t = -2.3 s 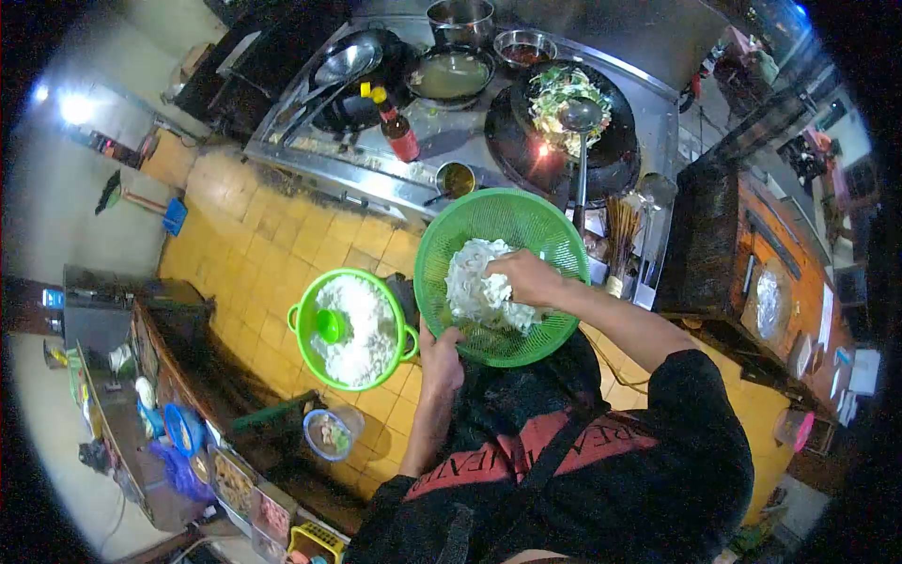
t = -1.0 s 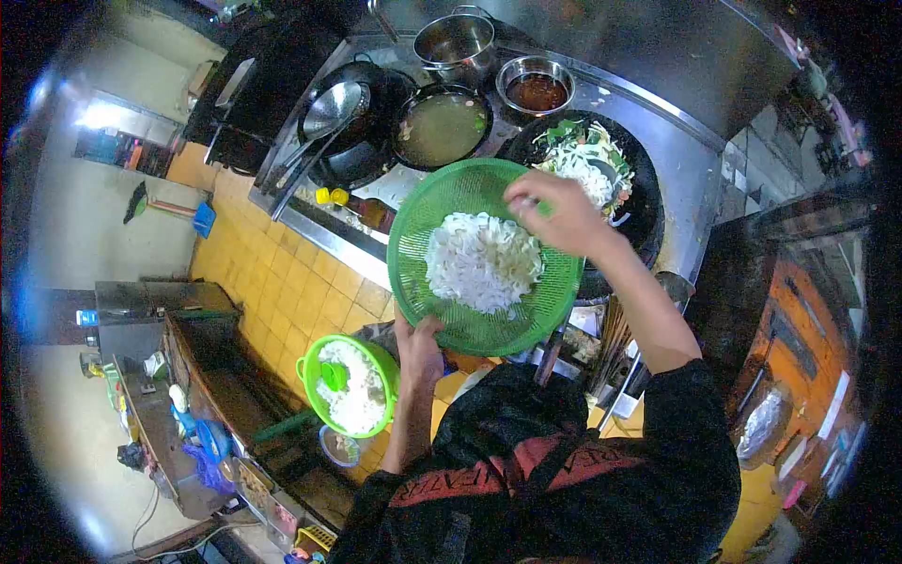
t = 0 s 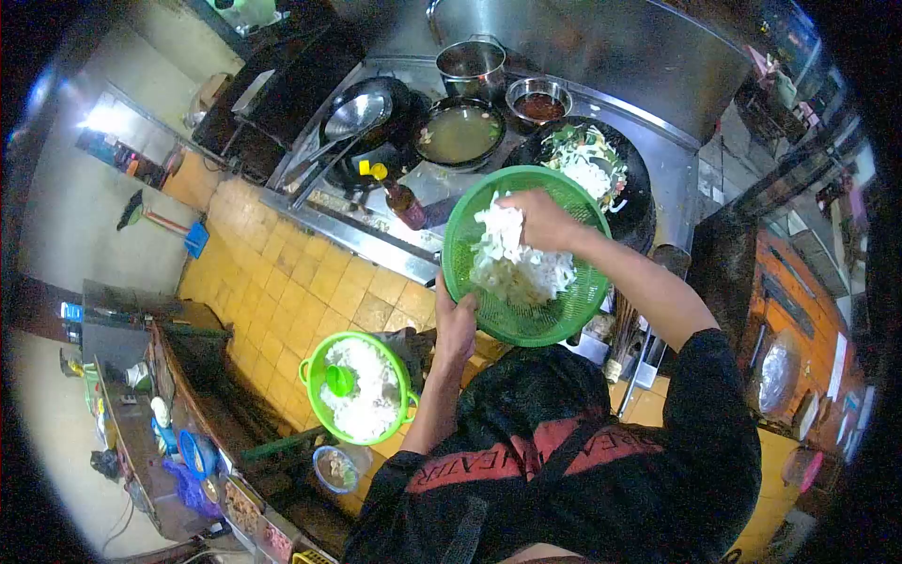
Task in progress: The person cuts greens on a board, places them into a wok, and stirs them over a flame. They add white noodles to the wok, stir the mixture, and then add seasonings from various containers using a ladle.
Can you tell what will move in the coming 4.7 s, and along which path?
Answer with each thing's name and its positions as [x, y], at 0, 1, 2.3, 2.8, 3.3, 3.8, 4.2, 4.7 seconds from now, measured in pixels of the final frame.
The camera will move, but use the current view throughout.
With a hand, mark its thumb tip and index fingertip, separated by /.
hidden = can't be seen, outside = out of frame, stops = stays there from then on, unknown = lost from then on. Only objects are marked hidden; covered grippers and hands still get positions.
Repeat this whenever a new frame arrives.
green plastic colander: [526, 255] [511, 222] [401, 369] [335, 549] [265, 558] [223, 545] stops
pile of white noodles: [519, 261] [505, 233] [411, 365] [357, 531] [280, 554] [237, 541] [228, 542] hidden
handful of white noodles: hidden hidden hidden hidden [245, 549] [189, 542] [216, 480] [378, 512]
left hand: [473, 298]/[456, 262] [467, 270]/[448, 244] [385, 423]/[362, 403] [361, 562]/[339, 556] outside outside [238, 558]/[242, 561] [230, 543]/[234, 548]
right hand: [503, 235]/[497, 223] [530, 219]/[519, 198] [531, 240]/[536, 219] [371, 504]/[365, 502] [249, 549]/[246, 551] [195, 535]/[186, 540] [218, 484]/[214, 477] [379, 518]/[383, 507]

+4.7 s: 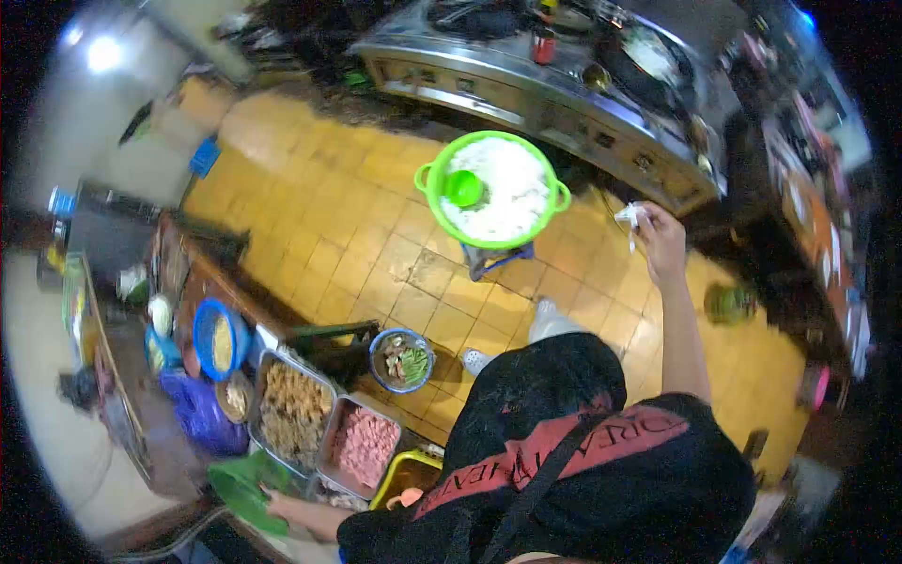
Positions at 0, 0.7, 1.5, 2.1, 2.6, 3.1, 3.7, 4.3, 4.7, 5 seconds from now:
green plastic colander: [254, 491] [264, 487] [265, 474] [265, 474] [265, 474] [265, 474] [265, 474] [265, 474] [265, 474] hidden
long metal ladle: [672, 96] [672, 96] [672, 96] [672, 96] [672, 96] [672, 96] [672, 96] [686, 88] [688, 80] [696, 70]
handful of white noodles: [630, 217] [688, 252] [703, 30] hidden hidden hidden hidden hidden hidden hidden
left hand: [263, 483]/[266, 493] [278, 477]/[281, 488] [360, 348]/[366, 342] [551, 286]/[551, 293] [561, 196]/[562, 203] [565, 186]/[567, 194] [587, 222]/[584, 229] [580, 238]/[578, 241] [571, 267]/[569, 274] [583, 195]/[582, 200]
right hand: [640, 215]/[636, 206] [705, 265]/[704, 247] [707, 30]/[711, 23] [648, 44]/[648, 38] [558, 19]/[562, 13] [558, 35]/[557, 34] [624, 41]/[626, 41] [690, 100]/[690, 107] [694, 102]/[694, 105] [700, 101]/[706, 94]

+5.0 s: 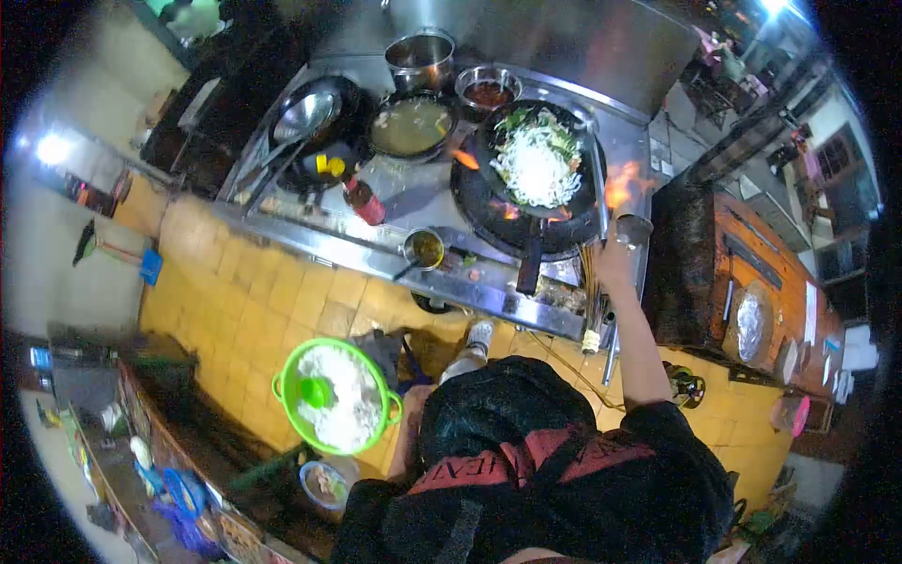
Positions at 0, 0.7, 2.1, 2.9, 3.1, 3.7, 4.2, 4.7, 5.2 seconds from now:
black wok with long handle: [538, 158] [540, 160] [538, 161] [533, 170] [541, 187] [555, 190] [547, 186] [537, 176] [540, 160]
long metal ladle: [598, 183] [553, 211] [579, 196] [562, 212] [575, 227] [587, 238] [581, 242] [596, 198] [583, 215]
left hand: [430, 387]/[433, 387] [549, 267]/[550, 271] [536, 267]/[534, 268] [550, 256]/[550, 262] [563, 253]/[561, 259] [561, 308]/[555, 315] [549, 286]/[545, 292] [534, 272]/[531, 275] [540, 265]/[534, 263]
right hand: [595, 244]/[611, 224] [576, 273]/[581, 260] [604, 260]/[609, 236] [606, 271]/[608, 252] [626, 292]/[625, 269] [614, 306]/[617, 286] [619, 315]/[619, 292] [618, 288]/[632, 257] [585, 262]/[592, 252]

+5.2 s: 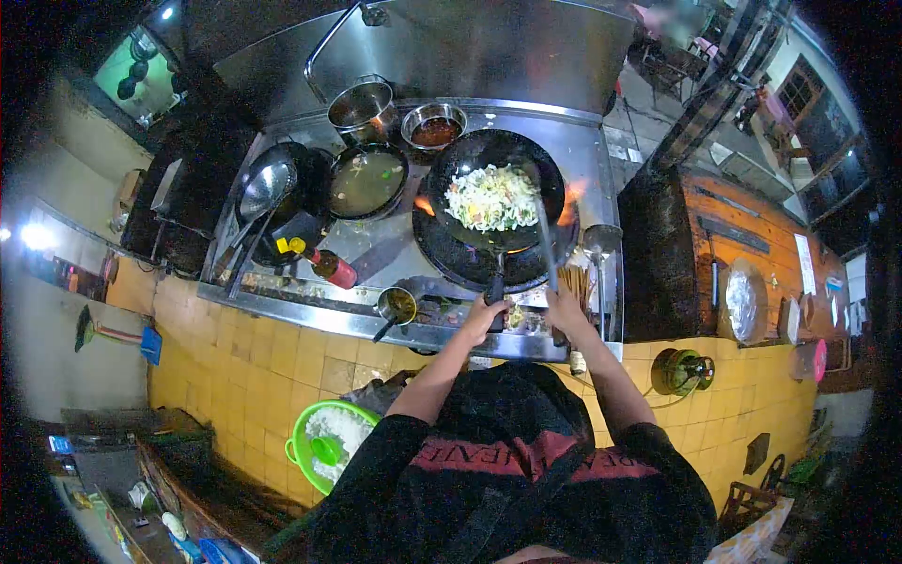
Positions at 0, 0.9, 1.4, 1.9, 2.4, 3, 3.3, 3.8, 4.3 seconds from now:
black wok with long handle: [496, 190] [500, 216] [504, 221] [500, 192] [498, 190] [498, 215] [504, 221] [506, 218] [503, 195]
long metal ladle: [545, 240] [534, 261] [554, 241] [543, 225] [535, 230] [535, 262] [540, 267] [547, 254] [533, 224]
left hand: [510, 301]/[504, 299] [513, 314]/[514, 322] [534, 351]/[531, 360] [510, 296]/[508, 296] [502, 303]/[494, 305] [510, 301]/[509, 308] [518, 311]/[516, 320] [519, 314]/[519, 324] [509, 301]/[504, 297]
right hand: [554, 288]/[561, 276] [597, 327]/[591, 297] [617, 311]/[613, 283] [574, 288]/[576, 259] [585, 301]/[586, 277] [596, 326]/[590, 294] [596, 335]/[593, 306] [599, 315]/[597, 288] [569, 295]/[571, 264]

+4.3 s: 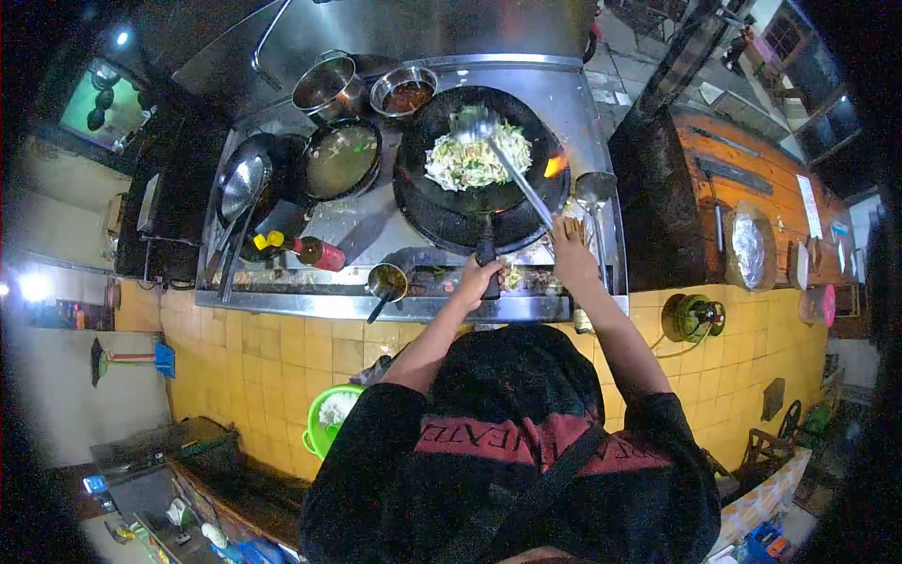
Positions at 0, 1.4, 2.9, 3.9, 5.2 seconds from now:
black wok with long handle: [481, 152] [473, 180] [475, 148] stops
long metal ladle: [517, 179] [508, 220] [540, 181] hidden hidden
left hand: [501, 263]/[496, 260] [537, 300]/[537, 311] [479, 408]/[470, 405] [514, 536]/[522, 533] [499, 557]/[502, 550]
right hand: [564, 251]/[562, 218] [592, 293]/[590, 257] [556, 248]/[556, 236] outside outside

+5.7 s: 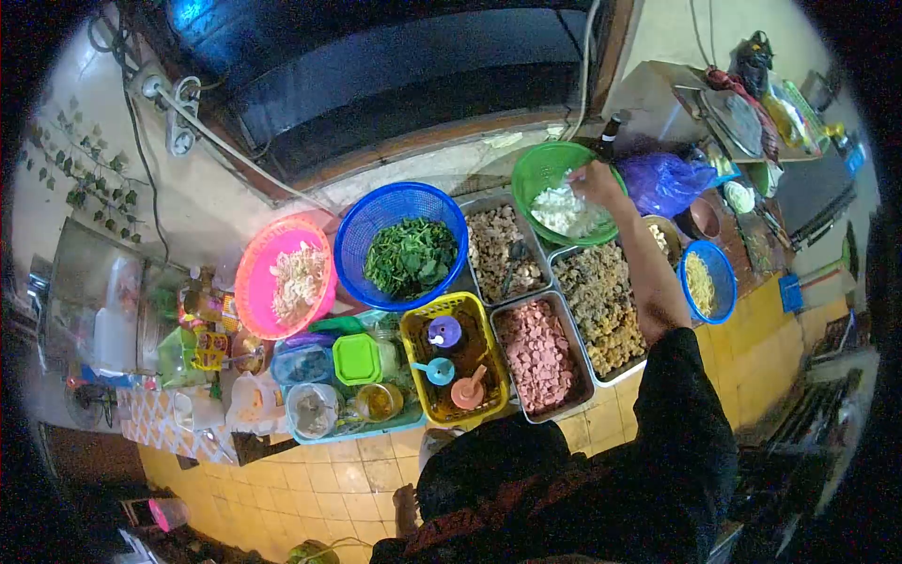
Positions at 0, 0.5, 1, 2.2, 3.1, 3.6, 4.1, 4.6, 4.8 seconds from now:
few strands of white noodles: [571, 180] [663, 321] outside hidden hidden hidden hidden hidden hidden
left hand: [403, 484]/[406, 483] [404, 456]/[404, 454] [450, 473]/[445, 474] outside outside outside outside outside outside
right hand: [576, 185]/[570, 178] [697, 315]/[687, 303] outside outside outside outside outside outside outside

